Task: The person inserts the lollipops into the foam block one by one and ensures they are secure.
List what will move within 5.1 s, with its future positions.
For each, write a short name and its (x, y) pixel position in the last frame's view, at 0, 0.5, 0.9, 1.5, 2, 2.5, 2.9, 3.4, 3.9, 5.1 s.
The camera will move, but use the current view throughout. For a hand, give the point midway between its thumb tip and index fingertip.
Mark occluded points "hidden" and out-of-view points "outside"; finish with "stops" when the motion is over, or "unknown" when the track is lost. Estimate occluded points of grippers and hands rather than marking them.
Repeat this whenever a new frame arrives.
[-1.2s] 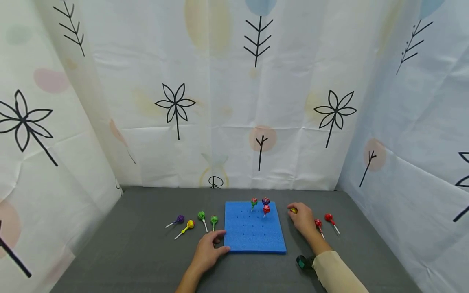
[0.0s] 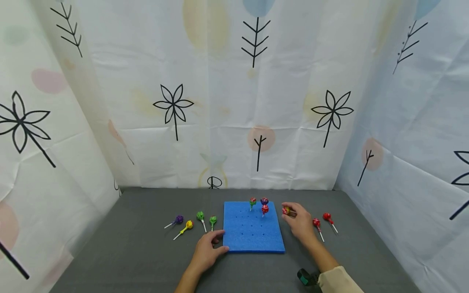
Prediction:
orange and yellow lollipop: (287, 212) (281, 210) (278, 210) (274, 211) (269, 211) (266, 214) (265, 216) stops
right hand: (282, 211) (278, 210) (275, 210) (272, 212) (267, 211) (263, 213) (262, 217) (261, 218) (262, 217) (280, 211)

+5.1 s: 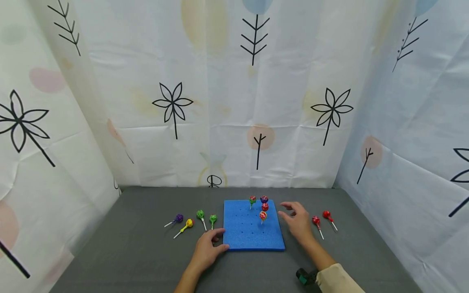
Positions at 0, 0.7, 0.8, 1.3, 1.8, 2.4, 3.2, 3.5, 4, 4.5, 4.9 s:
red lollipop: (317, 222) (317, 222) (317, 222) (317, 222) (317, 222) (317, 219) (314, 220) (312, 220) (309, 219) (308, 220) (305, 220)
right hand: (280, 210) (291, 212) (292, 213) (300, 214) (306, 214) (313, 218) (312, 220) (311, 220) (308, 219) (307, 218) (305, 217)

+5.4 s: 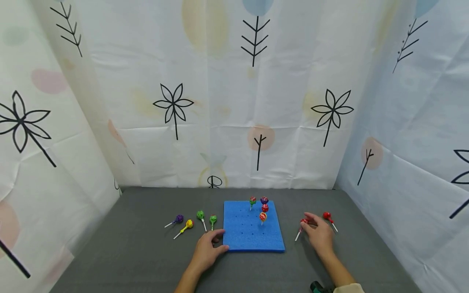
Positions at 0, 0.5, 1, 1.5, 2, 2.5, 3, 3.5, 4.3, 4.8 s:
red lollipop: (303, 222) (297, 221) (292, 217) (287, 213) (279, 210) (271, 210) (263, 215) (258, 217) (256, 218) (255, 220)
right hand: (304, 220) (297, 219) (291, 217) (286, 213) (277, 210) (269, 211) (260, 215) (255, 220) (253, 222) (252, 223)

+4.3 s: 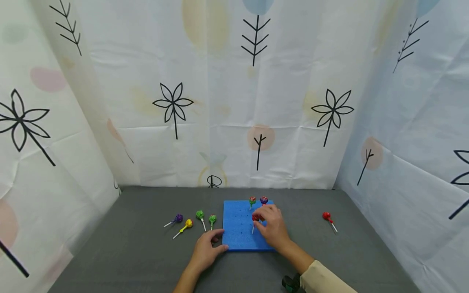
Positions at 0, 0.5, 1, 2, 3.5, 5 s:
right hand: (252, 222) (251, 223) (251, 221) (251, 220) (257, 219) (286, 211)

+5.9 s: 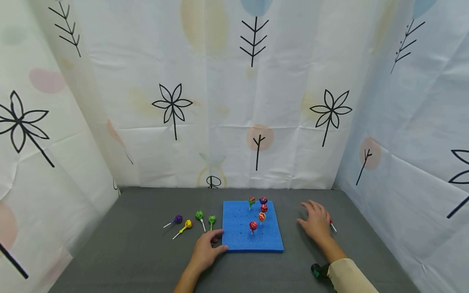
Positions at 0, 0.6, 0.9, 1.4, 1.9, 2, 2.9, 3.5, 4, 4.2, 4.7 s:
red lollipop: (331, 222) hidden hidden hidden (324, 216) (323, 217) (323, 222) (309, 221) (300, 218) (297, 217) (291, 215)
right hand: (301, 213) (311, 213) (313, 214) (316, 215) (318, 218) (318, 218) (318, 223) (307, 218) (298, 214) (296, 214) (291, 212)

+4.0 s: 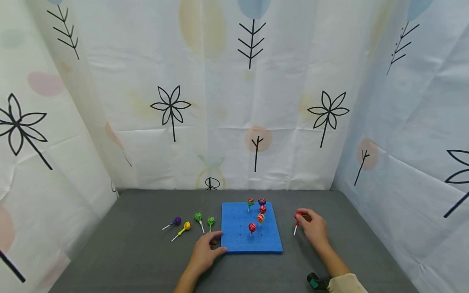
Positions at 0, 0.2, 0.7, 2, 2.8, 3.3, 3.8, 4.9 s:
red lollipop: (298, 218) (296, 217) (290, 216) (277, 215) (273, 214) (270, 217) (267, 220) (264, 223)
right hand: (297, 214) (295, 214) (289, 212) (277, 213) (272, 214) (269, 217) (266, 221) (263, 226)

